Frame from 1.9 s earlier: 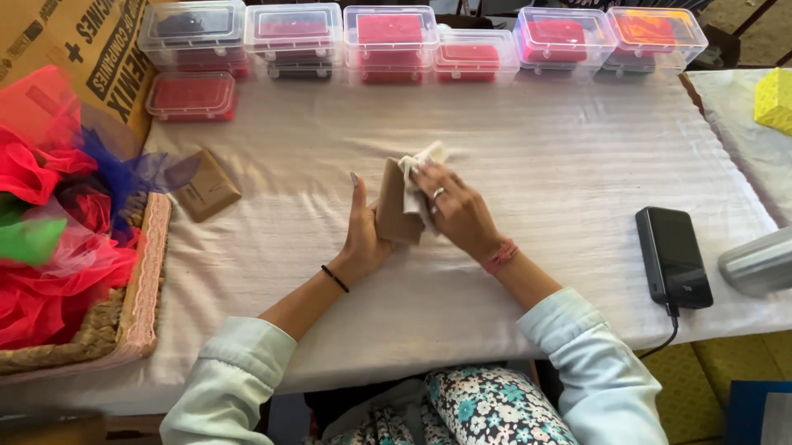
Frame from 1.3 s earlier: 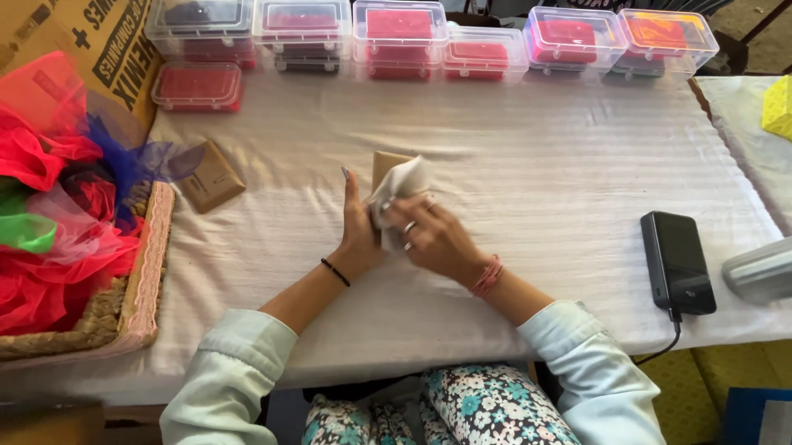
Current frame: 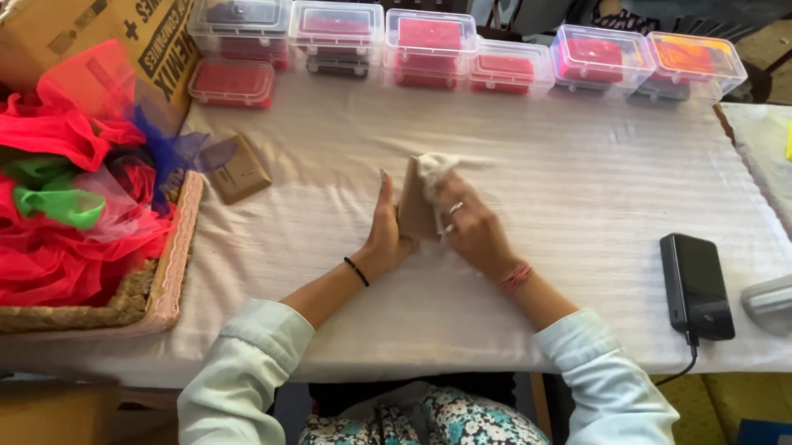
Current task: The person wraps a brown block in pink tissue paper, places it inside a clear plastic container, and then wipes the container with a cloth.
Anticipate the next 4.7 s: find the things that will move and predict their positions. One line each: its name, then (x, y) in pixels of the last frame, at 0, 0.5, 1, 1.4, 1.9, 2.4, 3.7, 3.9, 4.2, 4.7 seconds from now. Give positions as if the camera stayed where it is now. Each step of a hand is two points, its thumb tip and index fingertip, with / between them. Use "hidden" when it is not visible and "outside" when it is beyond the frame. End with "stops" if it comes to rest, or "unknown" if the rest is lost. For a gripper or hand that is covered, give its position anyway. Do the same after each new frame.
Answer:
brown rectangular block: (417, 203) (416, 202) (410, 207) (413, 210) (423, 216) (420, 205) (444, 226) (448, 220) (426, 192) (438, 194)
white wiping cloth: (436, 177) (414, 176) (419, 170) (420, 176) (434, 182) (438, 182) (472, 217) (488, 207) (438, 227) (451, 221)
left hand: (381, 172)/(438, 187) (381, 171)/(431, 177) (376, 172)/(431, 182) (379, 171)/(435, 184) (386, 173)/(439, 189) (386, 173)/(436, 185) (446, 214)/(449, 229) (438, 205)/(447, 222) (416, 186)/(426, 196) (430, 198)/(435, 198)
right hand: (444, 210)/(431, 186) (415, 226)/(402, 196) (441, 225)/(412, 198) (424, 219)/(406, 192) (445, 213)/(429, 191) (450, 213)/(434, 189) (472, 175)/(467, 189) (493, 172)/(474, 185) (449, 207)/(457, 182) (475, 200)/(462, 192)

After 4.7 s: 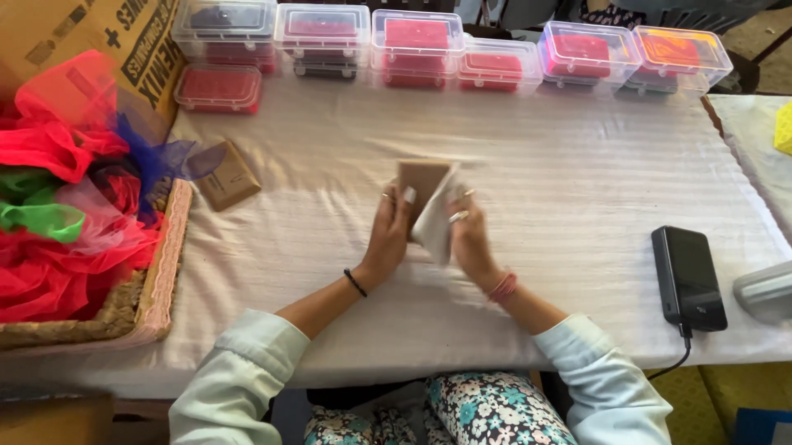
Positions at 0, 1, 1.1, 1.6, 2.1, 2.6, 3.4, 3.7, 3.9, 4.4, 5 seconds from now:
brown rectangular block: (422, 192) (397, 198) (402, 202) (403, 218) (404, 218) (437, 231) (399, 192) (410, 218) (403, 191) (411, 191) (413, 197)
white wiping cloth: (437, 219) (406, 192) (418, 192) (419, 181) (416, 181) (453, 198) (412, 201) (416, 178) (389, 204) (398, 210) (398, 192)
left hand: (414, 196)/(420, 196) (377, 181)/(420, 179) (385, 184)/(424, 187) (373, 181)/(420, 185) (378, 188)/(411, 183) (431, 213)/(436, 230) (380, 186)/(387, 168) (393, 191)/(421, 192) (378, 186)/(414, 184) (361, 176)/(416, 184) (362, 176)/(418, 186)
right hand: (460, 196)/(446, 188) (407, 224)/(391, 192) (418, 209)/(404, 176) (409, 222)/(400, 181) (402, 225)/(396, 180) (457, 169)/(460, 193) (422, 215)/(416, 190) (430, 203)/(421, 168) (417, 227)/(398, 211) (419, 224)/(407, 224) (420, 238)/(414, 229)

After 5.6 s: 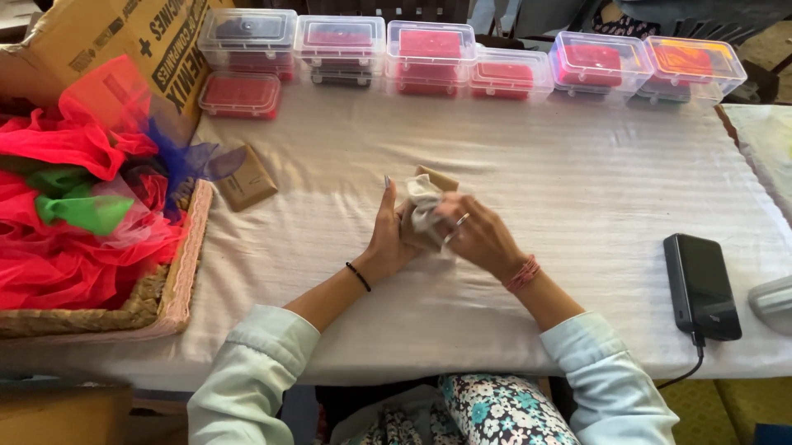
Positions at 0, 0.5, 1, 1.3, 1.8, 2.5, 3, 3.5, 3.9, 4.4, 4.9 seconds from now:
brown rectangular block: (429, 208) (425, 215) (423, 214) (429, 205) (437, 209) (441, 231) (426, 210) (420, 196) (431, 220) (424, 212) (429, 208)
white wiping cloth: (427, 206) (434, 188) (445, 190) (424, 196) (424, 198) (455, 192) (453, 198) (454, 206) (439, 199) (441, 199) (431, 214)
left hand: (389, 181)/(440, 198) (384, 181)/(437, 196) (386, 182)/(438, 194) (380, 187)/(424, 202) (387, 187)/(442, 204) (434, 207)/(453, 214) (415, 195)/(428, 196) (419, 200)/(387, 168) (415, 200)/(436, 194) (404, 189)/(439, 198) (409, 195)/(439, 200)
right hand: (431, 237)/(437, 226) (444, 224)/(434, 215) (434, 228)/(430, 212) (424, 242)/(406, 217) (427, 241)/(407, 222) (459, 202)/(448, 178) (464, 205)/(459, 177) (451, 211)/(446, 191) (439, 220)/(433, 201) (447, 227)/(429, 203) (437, 234)/(419, 209)

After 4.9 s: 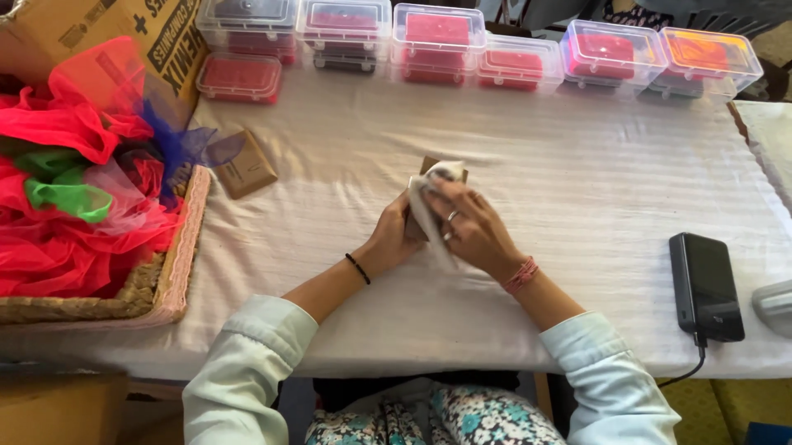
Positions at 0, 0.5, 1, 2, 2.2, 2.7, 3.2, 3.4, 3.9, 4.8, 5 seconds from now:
brown rectangular block: (429, 198) (427, 204) (432, 205) (433, 209) (441, 192) (439, 192) (425, 192) (421, 208) (435, 216) (404, 184) (415, 181)
white wiping cloth: (432, 204) (437, 181) (454, 162) (454, 175) (421, 196) (417, 199) (424, 183) (441, 161) (450, 164) (430, 209) (432, 209)
left hand: (409, 185)/(440, 190) (405, 183)/(437, 188) (396, 174)/(443, 190) (395, 173)/(444, 187) (394, 171)/(442, 186) (385, 171)/(435, 188) (380, 170)/(433, 183) (384, 173)/(434, 183) (417, 190)/(442, 194) (396, 178)/(384, 162) (396, 178)/(390, 160)
right hand: (438, 225)/(420, 199) (440, 224)/(423, 210) (456, 213)/(440, 200) (461, 210)/(446, 188) (437, 235)/(419, 220) (433, 240)/(416, 229) (435, 238)/(418, 203) (421, 231)/(421, 177) (439, 209)/(438, 168) (438, 217)/(440, 183) (435, 223)/(434, 193)

